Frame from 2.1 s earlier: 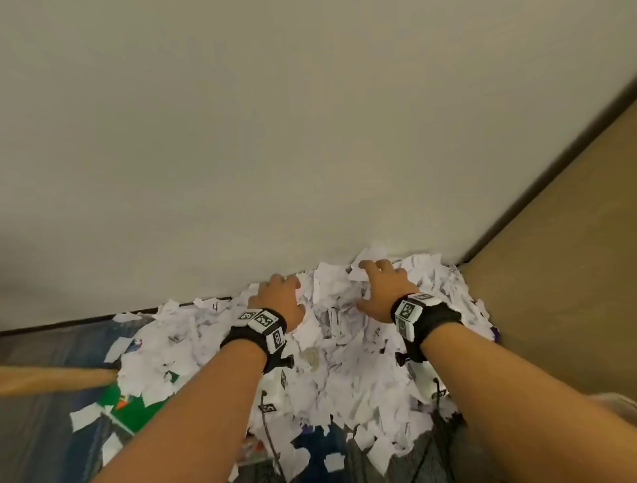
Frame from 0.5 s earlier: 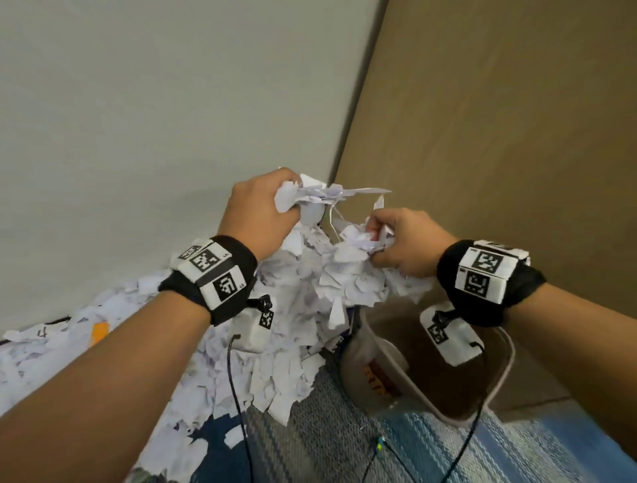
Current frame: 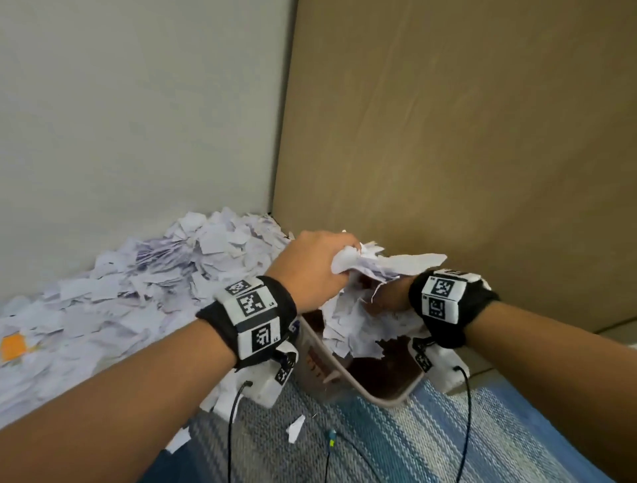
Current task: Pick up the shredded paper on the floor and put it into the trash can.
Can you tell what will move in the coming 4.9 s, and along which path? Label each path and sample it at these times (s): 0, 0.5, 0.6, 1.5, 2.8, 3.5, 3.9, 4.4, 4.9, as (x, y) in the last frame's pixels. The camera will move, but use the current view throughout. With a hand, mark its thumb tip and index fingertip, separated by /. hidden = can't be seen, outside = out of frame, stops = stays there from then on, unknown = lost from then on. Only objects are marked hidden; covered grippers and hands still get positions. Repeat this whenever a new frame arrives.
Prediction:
bunch of white shredded paper: (363, 289) (370, 316) (369, 322) (349, 338) stops
bunch of white shredded paper: hidden hidden hidden hidden hidden (183, 337) (165, 353) (151, 311) (175, 229)
left hand: (347, 272)/(359, 259) (351, 312)/(357, 297) (359, 328)/(363, 299) (308, 245)/(312, 249) (159, 356)/(157, 301) (161, 379)/(151, 313) (148, 389)/(144, 342) (93, 319)/(109, 307) (125, 214)/(136, 204)
right hand: (364, 305)/(369, 308) (392, 331)/(396, 325) (400, 338)/(398, 331) (319, 293)/(328, 292) (243, 384)/(239, 382) (188, 363)/(225, 293) (161, 378)/(172, 329) (181, 317)/(177, 306) (207, 240)/(200, 227)

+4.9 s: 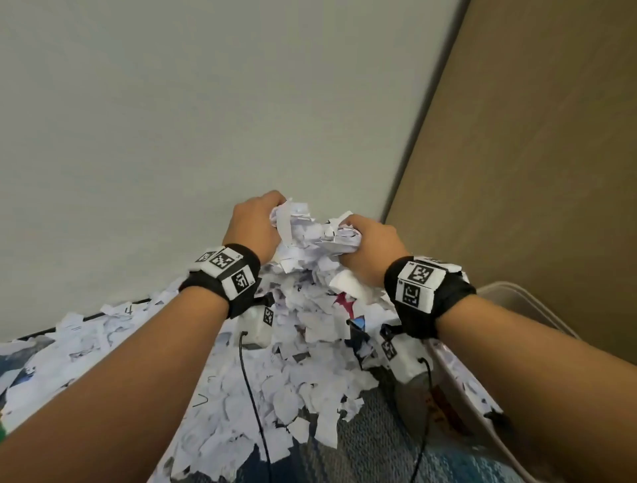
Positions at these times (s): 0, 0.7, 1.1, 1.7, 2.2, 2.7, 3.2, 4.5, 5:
bunch of white shredded paper: (312, 237) (513, 302) (509, 342) (480, 365) stops
bunch of white shredded paper: hidden hidden hidden hidden hidden (262, 345) (251, 333) (242, 338) (295, 267)
left hand: (278, 219)/(286, 212) (504, 280)/(532, 267) (502, 326)/(518, 308) (474, 296)/(480, 301) (272, 282)/(273, 281) (221, 403)/(223, 327) (229, 364)/(224, 303) (215, 337)/(223, 330) (267, 269)/(275, 254)
right hand: (343, 252)/(337, 238) (520, 361)/(509, 340) (512, 388)/(508, 370) (531, 340)/(554, 346) (316, 289)/(333, 286) (293, 373)/(319, 312) (267, 368)/(291, 311) (261, 339)/(257, 330) (319, 284)/(313, 275)

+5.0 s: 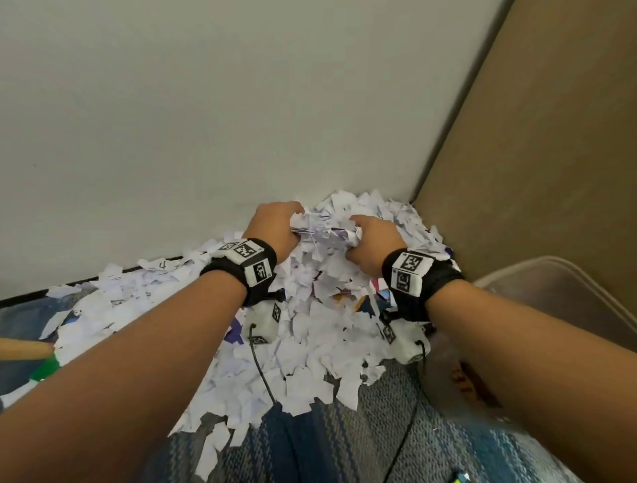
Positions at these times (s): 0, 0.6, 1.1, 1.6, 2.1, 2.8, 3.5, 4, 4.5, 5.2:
bunch of white shredded paper: (324, 231) (533, 227) (554, 338) (506, 311) stops
bunch of white shredded paper: hidden hidden hidden hidden hidden hidden hidden hidden (313, 264) (309, 285)
left hand: (296, 232)/(305, 217) (505, 207)/(513, 193) (528, 307)/(558, 299) (540, 323)/(585, 302) (480, 231)/(494, 237) (288, 256)/(289, 238) (295, 264)/(292, 241) (277, 239)/(274, 229) (287, 267)/(291, 263) (300, 313)/(301, 269)
right hand: (348, 250)/(343, 241) (559, 274)/(552, 258) (587, 373)/(579, 355) (607, 360)/(587, 338) (525, 254)/(528, 257) (335, 242)/(347, 236) (316, 262)/(316, 237) (309, 282)/(294, 282) (327, 258)/(334, 236) (324, 309)/(318, 271)

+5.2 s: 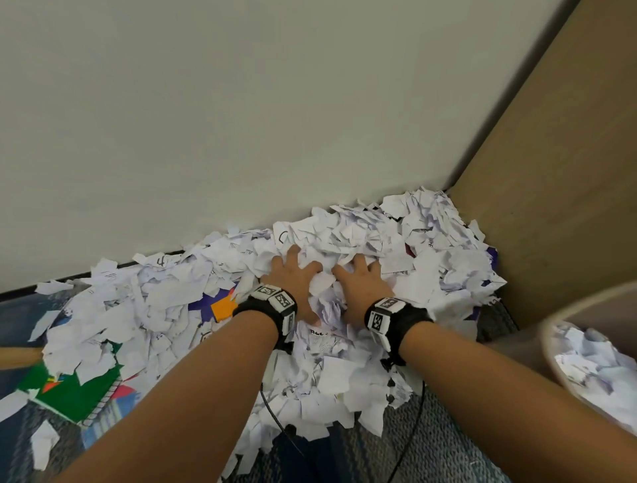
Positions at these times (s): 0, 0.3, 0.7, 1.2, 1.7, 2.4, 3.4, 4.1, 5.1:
bunch of white shredded paper: (326, 289) (330, 277) (340, 236) (469, 165) outside outside outside stops
bunch of white shredded paper: hidden hidden hidden hidden hidden hidden hidden (347, 339) (329, 342)
left hand: (317, 322)/(318, 269) (305, 277)/(311, 262) (313, 236)/(317, 230) (424, 166)/(431, 162) outside outside (533, 240)/(522, 250) (318, 371)/(315, 289) (316, 395)/(318, 307)
right hand: (344, 317)/(337, 272) (345, 288)/(337, 263) (361, 254)/(363, 228) (515, 210)/(529, 170) outside outside (599, 275)/(603, 276) (356, 381)/(390, 302) (325, 381)/(351, 306)

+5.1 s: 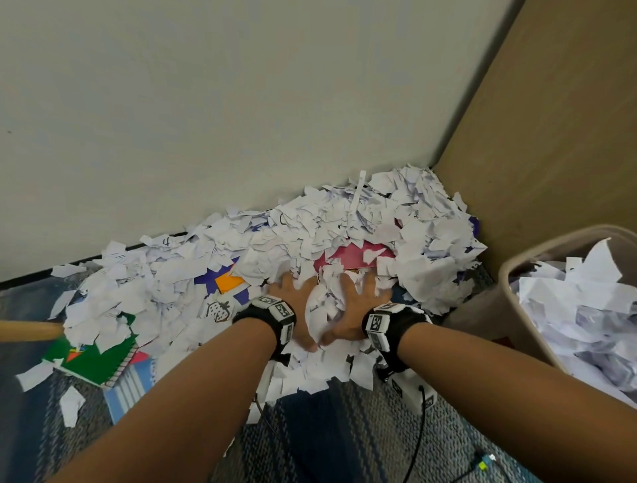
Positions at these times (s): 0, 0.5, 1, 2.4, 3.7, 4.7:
bunch of white shredded paper: (324, 307) (319, 315) (330, 240) (579, 320) (563, 305) (563, 305)
left hand: (315, 352)/(314, 277) (299, 323)/(306, 304) (312, 244)/(316, 238) (591, 337)/(615, 296) (565, 288)/(577, 296) (281, 242)/(274, 214)
right hand: (322, 339)/(344, 274) (334, 330)/(330, 303) (350, 249)/(351, 243) outside/(611, 328) outside (370, 229)/(404, 212)

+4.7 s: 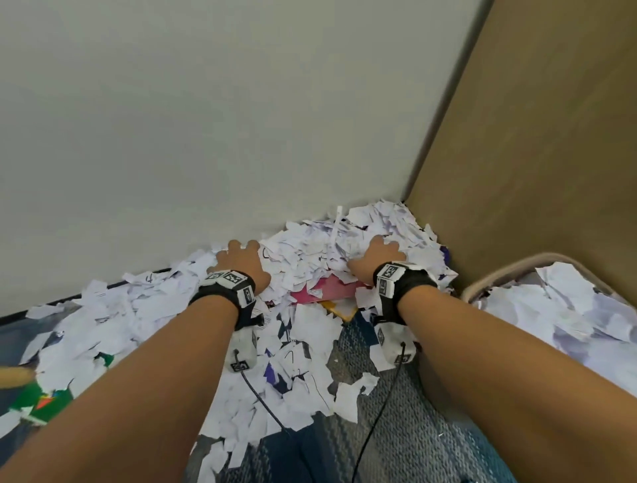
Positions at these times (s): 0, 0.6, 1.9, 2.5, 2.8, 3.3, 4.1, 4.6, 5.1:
bunch of white shredded paper: (314, 254) (314, 254) (274, 274) (273, 274) (276, 260) (308, 202) (540, 220) (582, 316) (559, 333)
left hand: (263, 275)/(256, 248) (249, 291)/(215, 266) (277, 303)/(260, 251) (269, 298)/(266, 282) (265, 275)/(263, 277) (285, 220)/(282, 226) (507, 217)/(553, 226) (548, 290)/(596, 280) (529, 317)/(541, 301)
right hand: (348, 260)/(378, 243) (310, 252)/(335, 230) (277, 317)/(286, 249) (277, 300)/(280, 271) (280, 281)/(287, 255) (328, 211)/(337, 194) (565, 274)/(576, 248) (591, 348)/(626, 377) (571, 373)/(552, 347)

